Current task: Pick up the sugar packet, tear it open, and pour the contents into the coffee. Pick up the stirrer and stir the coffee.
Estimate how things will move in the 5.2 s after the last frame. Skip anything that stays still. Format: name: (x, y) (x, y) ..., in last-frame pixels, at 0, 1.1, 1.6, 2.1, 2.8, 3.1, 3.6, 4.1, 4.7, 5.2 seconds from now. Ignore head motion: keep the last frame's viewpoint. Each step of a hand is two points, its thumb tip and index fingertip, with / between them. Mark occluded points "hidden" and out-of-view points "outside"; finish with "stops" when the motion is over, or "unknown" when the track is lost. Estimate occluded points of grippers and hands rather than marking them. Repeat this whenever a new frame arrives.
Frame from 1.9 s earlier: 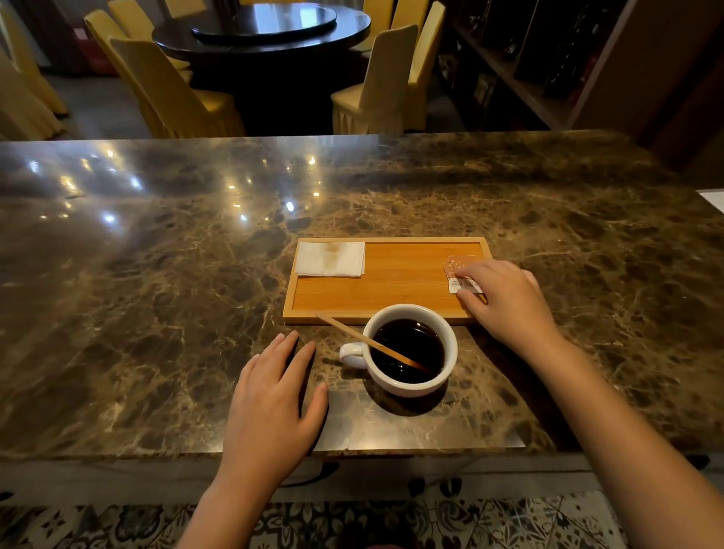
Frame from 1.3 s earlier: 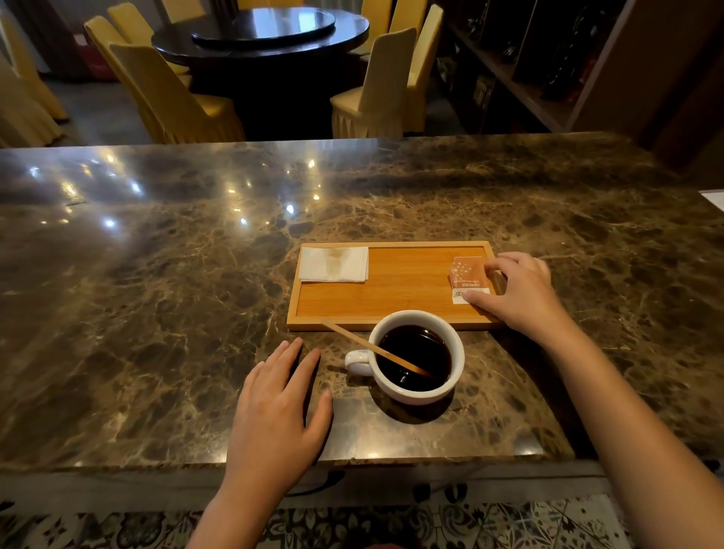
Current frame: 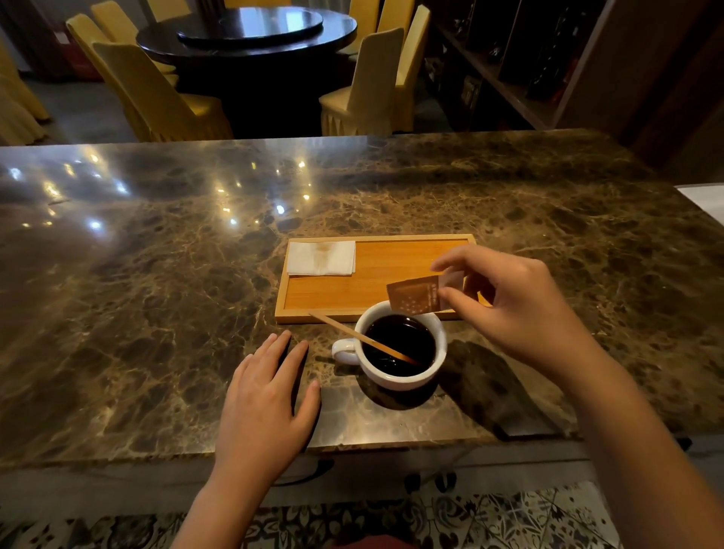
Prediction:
orange and white sugar packet: (423, 294) (468, 260) (457, 258) stops
wooden stirrer: (364, 338) (364, 338) (364, 338) (364, 338) (364, 338) (321, 315) (421, 296) (432, 325) (444, 335) (454, 316)
left hand: (316, 381)/(302, 343) (314, 382)/(302, 343) (315, 381)/(302, 344) (315, 380)/(301, 344) (315, 382)/(302, 341) (316, 376)/(306, 334) (330, 358)/(341, 337) stops
right hand: (440, 294)/(429, 271) (471, 268)/(480, 258) (463, 258)/(476, 251) (448, 273)/(441, 264) (366, 282)/(362, 263) (312, 319)/(312, 306) (409, 271)/(403, 268) (453, 313)/(440, 305) (453, 316)/(443, 323) (469, 305)/(453, 312)

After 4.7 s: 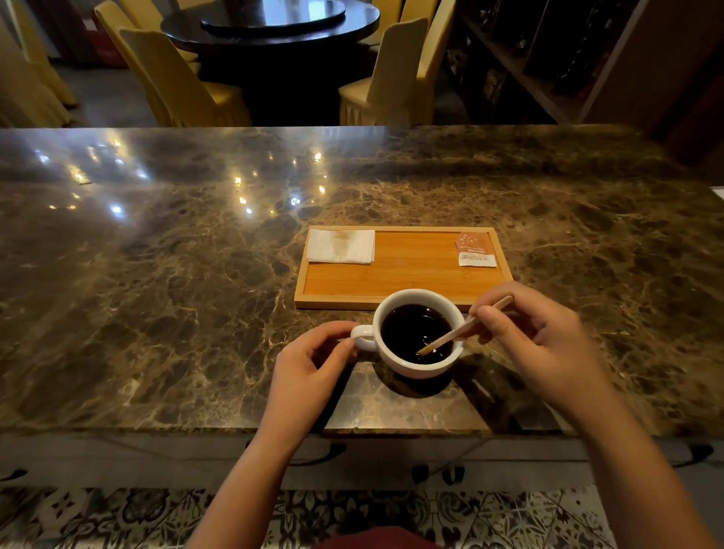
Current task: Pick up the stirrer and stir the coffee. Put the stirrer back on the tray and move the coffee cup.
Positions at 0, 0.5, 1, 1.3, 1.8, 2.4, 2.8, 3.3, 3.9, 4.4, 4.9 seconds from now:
wooden stirrer: (464, 326) (475, 308) (446, 316) (477, 313) (445, 312) (453, 322) (464, 307) (418, 201) (340, 257) (337, 270) (343, 271)
right hand: (476, 306)/(464, 313) (492, 295)/(475, 302) (463, 302)/(449, 304) (491, 300)/(476, 308) (460, 300)/(447, 305) (466, 305)/(458, 306) (485, 275)/(467, 276) (434, 184)/(426, 174) (345, 268)/(334, 259) (340, 285)/(342, 275) (495, 301)/(494, 276)

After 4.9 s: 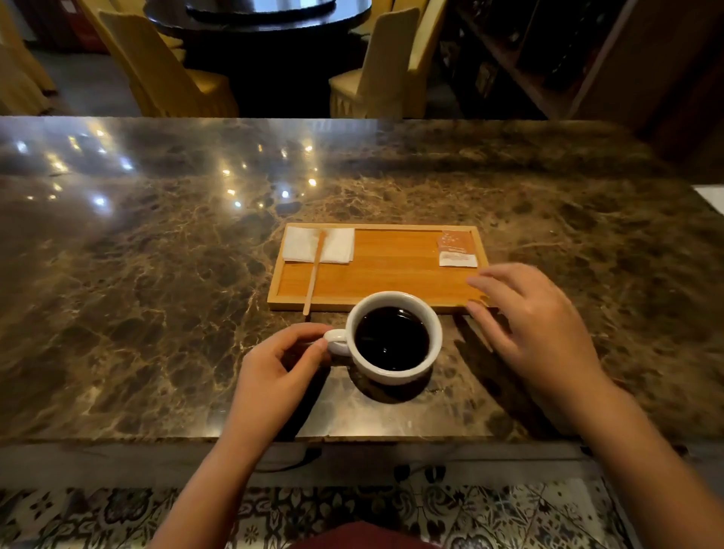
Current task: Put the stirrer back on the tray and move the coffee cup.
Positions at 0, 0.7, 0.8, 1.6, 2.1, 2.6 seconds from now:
white coffee cup: (394, 337) (392, 339) (392, 339) (396, 238) (394, 220) (401, 229)
left hand: (325, 343)/(338, 328) (340, 338)/(346, 355) (341, 338)/(345, 361) (335, 231)/(354, 250) (348, 214)/(359, 228) (359, 221)/(368, 236)
right hand: (471, 304)/(471, 278) (486, 368)/(496, 330) stops

